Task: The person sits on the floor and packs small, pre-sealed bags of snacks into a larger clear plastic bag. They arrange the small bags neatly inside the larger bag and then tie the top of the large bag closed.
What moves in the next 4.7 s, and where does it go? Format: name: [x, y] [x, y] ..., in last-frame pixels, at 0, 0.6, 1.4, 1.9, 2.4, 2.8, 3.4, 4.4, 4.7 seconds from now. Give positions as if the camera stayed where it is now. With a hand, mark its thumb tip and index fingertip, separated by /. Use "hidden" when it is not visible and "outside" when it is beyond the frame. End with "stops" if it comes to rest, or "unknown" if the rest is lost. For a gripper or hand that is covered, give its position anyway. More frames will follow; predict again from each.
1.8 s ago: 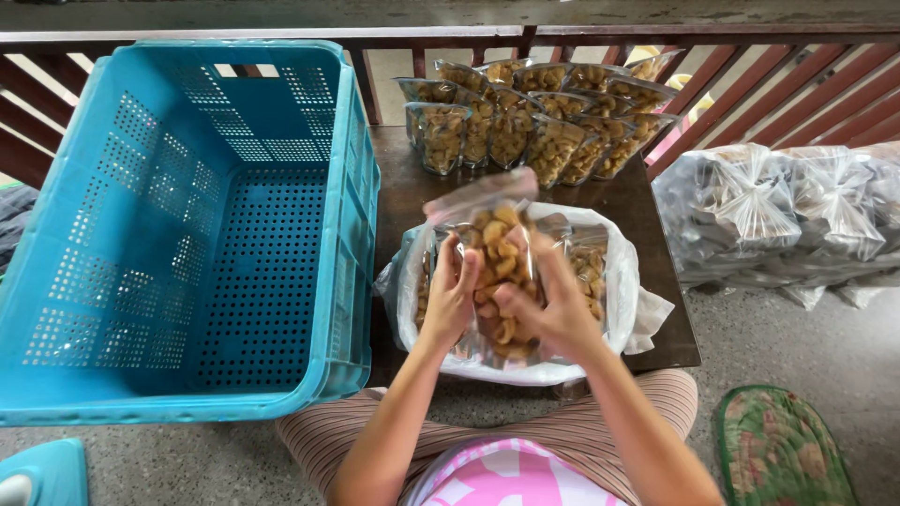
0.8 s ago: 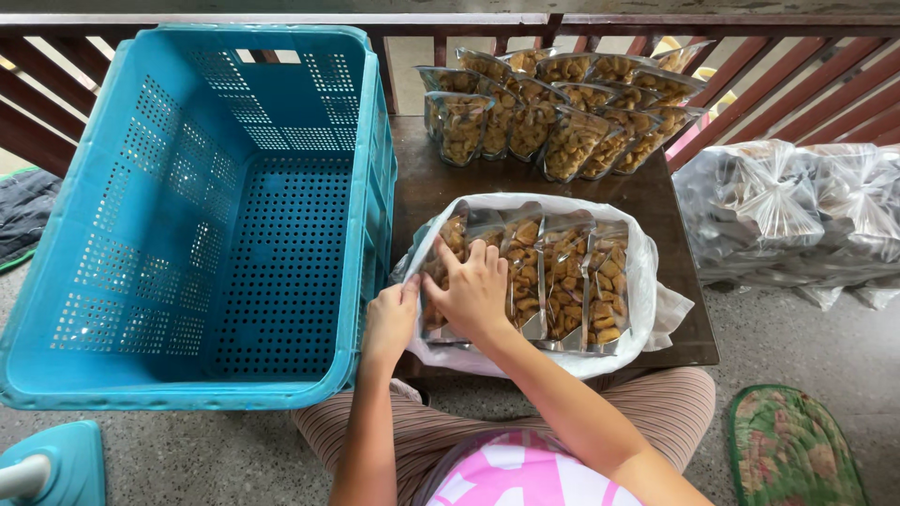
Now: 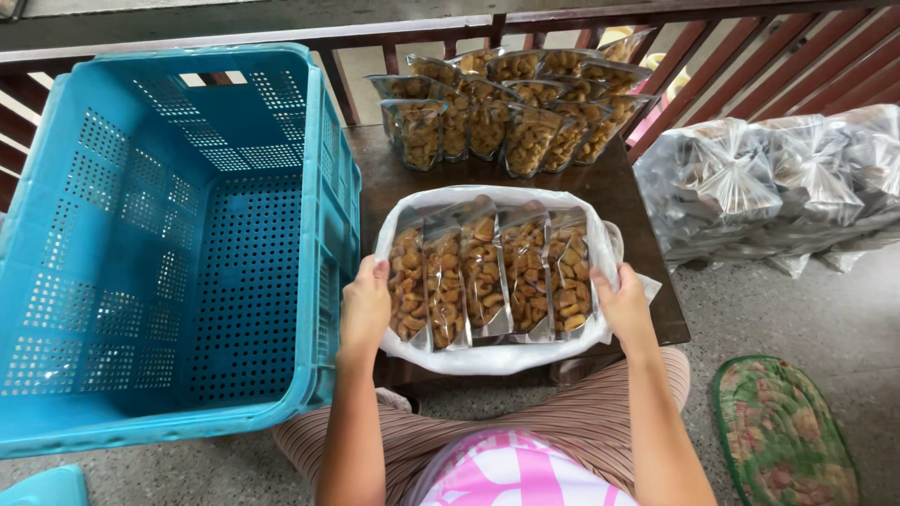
large translucent plastic bag: [495, 278] [537, 258] [518, 278] [538, 243] [534, 254] [533, 245] [523, 244] [519, 239] [526, 247]
left hand: [384, 260]/[379, 258] [415, 238]/[396, 214] [574, 198]/[562, 208] [520, 149]/[507, 158] [497, 173]/[478, 185] [440, 160]/[439, 197] [408, 237]/[397, 243] [563, 247]/[571, 217] [591, 273]/[631, 261]
right hand: [602, 265]/[615, 260] [688, 252]/[673, 249] [576, 304]/[546, 304] [541, 312]/[496, 321] [509, 318]/[469, 327] [437, 338]/[420, 338] [463, 289]/[450, 250] [646, 203]/[659, 204] [661, 194]/[654, 200]

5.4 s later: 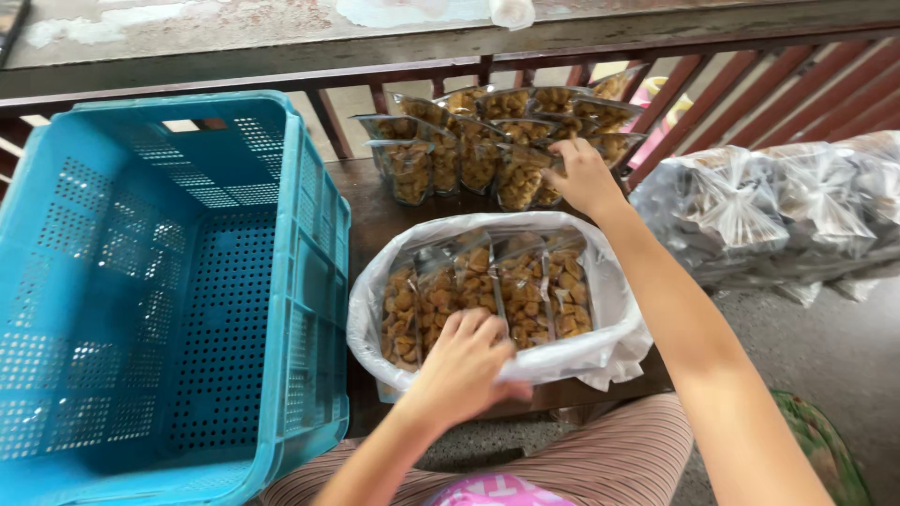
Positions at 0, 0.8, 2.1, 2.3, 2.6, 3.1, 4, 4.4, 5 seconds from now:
sealed snack pouch: [522, 177] [556, 179] [436, 339] [437, 339] [434, 339] [432, 338] [447, 343] stops
sealed snack pouch: [553, 180] [553, 180] [553, 180] [546, 170] [545, 177] [550, 271] [491, 294] stops
sealed snack pouch: [613, 149] [613, 149] [613, 149] [613, 149] [613, 149] [613, 149] [613, 149] [582, 164] [652, 217]
left hand: [522, 388]/[507, 354] [414, 237]/[402, 220] [461, 297]/[460, 270] [454, 298]/[457, 268] [453, 300]/[456, 267] [450, 303]/[456, 246] [509, 320]/[514, 282] [503, 311]/[509, 272] [509, 319]/[519, 274]
right hand: [545, 171]/[557, 149] [617, 257]/[608, 236] [536, 203]/[540, 191] [553, 160]/[553, 131] [568, 148]/[570, 143] [593, 352]/[610, 289] [590, 242]/[585, 224] [602, 163]/[599, 130] [676, 292]/[682, 258]

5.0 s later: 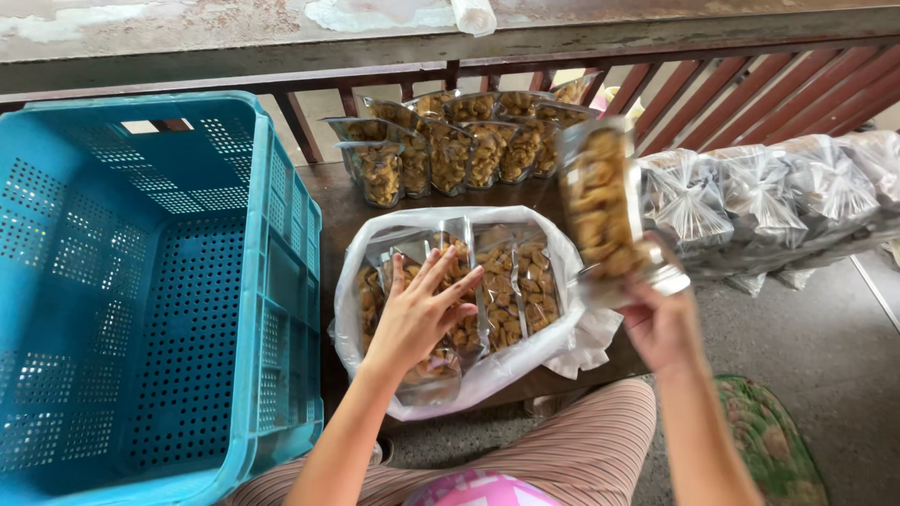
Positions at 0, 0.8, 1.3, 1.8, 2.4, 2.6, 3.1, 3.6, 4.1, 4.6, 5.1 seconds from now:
large translucent plastic bag: [461, 309] [461, 309] [461, 309] [461, 309] [461, 309] [461, 309] [457, 302] [459, 313] [468, 315] [478, 311] [482, 294]
sealed snack pouch: [419, 335] [404, 313] stops
sealed snack pouch: [456, 292] [459, 334] [453, 305] [448, 297] [447, 312] stops
sealed snack pouch: [605, 208] [510, 299] [515, 271] [508, 250] [534, 279] [527, 293] [514, 303] [514, 303] [512, 308] [504, 299] [499, 292]
sealed snack pouch: [560, 126] [560, 126] [556, 125] [559, 143] [577, 278] [559, 279] [540, 279] [549, 292] stops
left hand: [477, 313]/[484, 269] [510, 306]/[517, 259] [520, 301]/[523, 262] [517, 294]/[521, 260] [527, 301]/[536, 266] [520, 283]/[523, 261] [525, 199]/[526, 196] [530, 222]/[538, 202] [528, 333]/[546, 268] [525, 346]/[551, 282] [532, 342]/[551, 269]
right hand: [631, 279]/[636, 246] [515, 362]/[541, 310] [569, 144]/[570, 113] [579, 135]/[589, 127] [581, 342]/[619, 298] [558, 345]/[597, 298] [554, 351]/[575, 303] [575, 345]/[582, 313] [593, 312]/[583, 297] [588, 282]/[589, 255] [597, 196]/[589, 184]

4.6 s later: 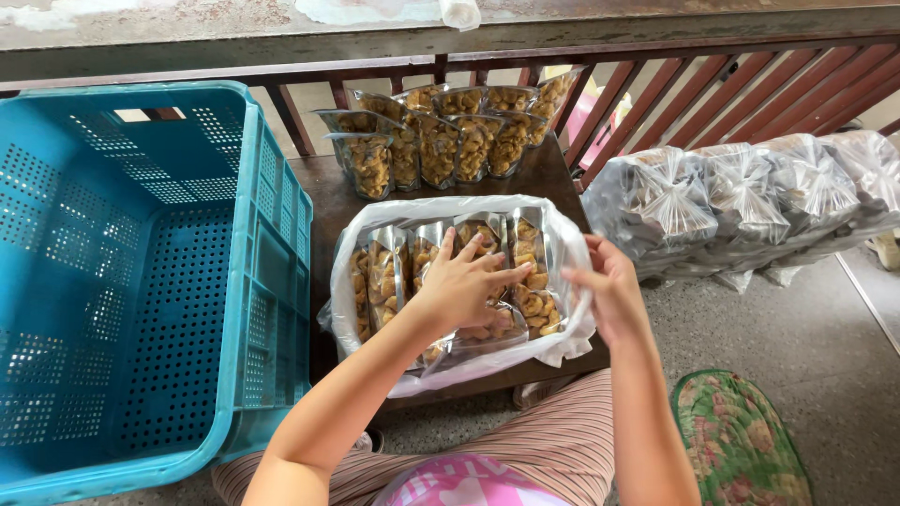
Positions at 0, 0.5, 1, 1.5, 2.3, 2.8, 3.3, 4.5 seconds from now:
large translucent plastic bag: [461, 295] [464, 278] [448, 294] [440, 298] [452, 291] [440, 293] stops
sealed snack pouch: [367, 164] [367, 164] [353, 167] [373, 163] [363, 310] [348, 309] [351, 314] [347, 294]
left hand: [503, 327]/[531, 266] [510, 322]/[530, 252] [347, 290]/[308, 249] [312, 287]/[315, 278] [321, 266]/[326, 270] [290, 261]/[292, 262] [294, 265]/[290, 266] [420, 324]/[408, 268]
right hand: [566, 266]/[568, 241] [577, 182]/[570, 172] [378, 156]/[366, 131] [371, 125]/[376, 124] [338, 397]/[351, 377] [329, 354]/[347, 279] [321, 358]/[320, 281] [432, 163]/[437, 144]

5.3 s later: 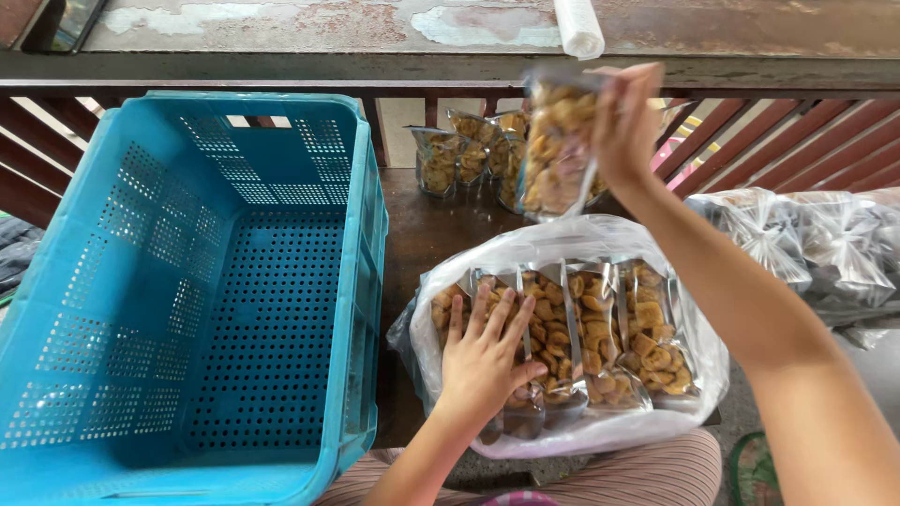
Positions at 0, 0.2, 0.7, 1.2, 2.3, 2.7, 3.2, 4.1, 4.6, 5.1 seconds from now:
sealed snack pouch: [560, 145] [612, 197] [518, 353] [513, 321] [510, 316] [503, 309] stops
sealed snack pouch: [512, 176] [512, 176] [512, 176] [512, 176] [676, 173] [591, 343] [586, 319] [582, 307] [599, 305] [602, 307]
sealed snack pouch: [561, 179] [561, 179] [561, 179] [561, 179] [561, 179] [561, 179] [561, 179] [586, 184] [708, 274] [632, 329]
left hand: [547, 368]/[529, 293] [547, 376]/[527, 293] [484, 359]/[482, 302] [563, 378]/[548, 309] [558, 361]/[541, 291] [599, 390]/[589, 312] [605, 429]/[642, 357] [630, 397]/[606, 348] [651, 374]/[622, 332] [676, 379]/[681, 314]
right hand: [612, 85]/[625, 76] [682, 84]/[689, 92] [527, 255]/[513, 246] [556, 186]/[547, 169] [755, 76]/[762, 77] [588, 243]/[588, 227] [577, 231]/[577, 223] [627, 158]/[626, 151] [777, 158]/[770, 164] [655, 231]/[636, 222]

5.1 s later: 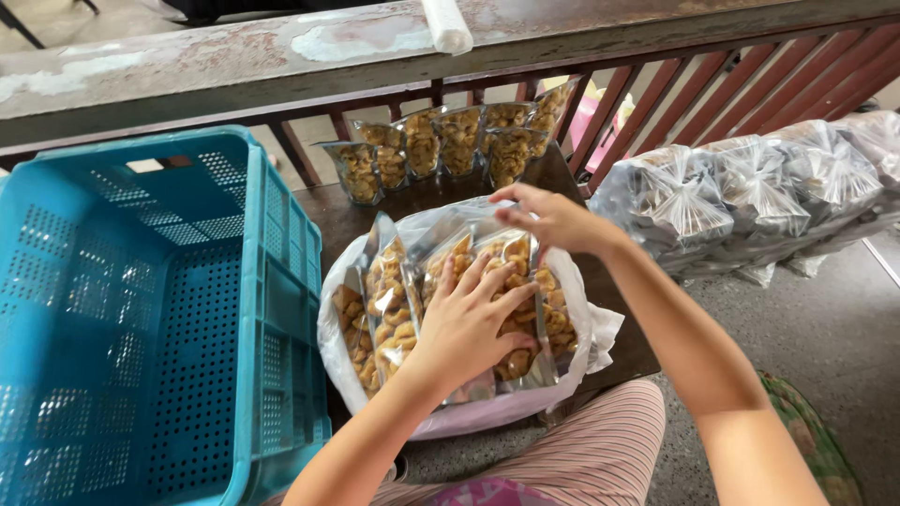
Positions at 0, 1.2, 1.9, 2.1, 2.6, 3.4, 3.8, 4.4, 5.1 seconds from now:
sealed snack pouch: [449, 288] [438, 242] [439, 314] stops
sealed snack pouch: [509, 302] [490, 222] [485, 297] stops
sealed snack pouch: [548, 112] [619, 137] [567, 284] [560, 294] [556, 283] [551, 286] [547, 293] [555, 282] [556, 308]
left hand: [537, 343]/[534, 280] [530, 313]/[510, 268] [570, 382]/[570, 300] [570, 399]/[588, 325] [558, 387]/[573, 323] [558, 382]/[569, 315] [549, 393]/[567, 339] [545, 354]/[577, 277] [526, 332]/[523, 259]
right hand: [513, 205]/[501, 199] [675, 93]/[665, 92] [525, 210]/[517, 204] [519, 209]/[528, 217] [552, 202]/[538, 208] [610, 305]/[597, 316] [614, 287]/[606, 308] [583, 214]/[565, 222] [529, 159]/[543, 137]

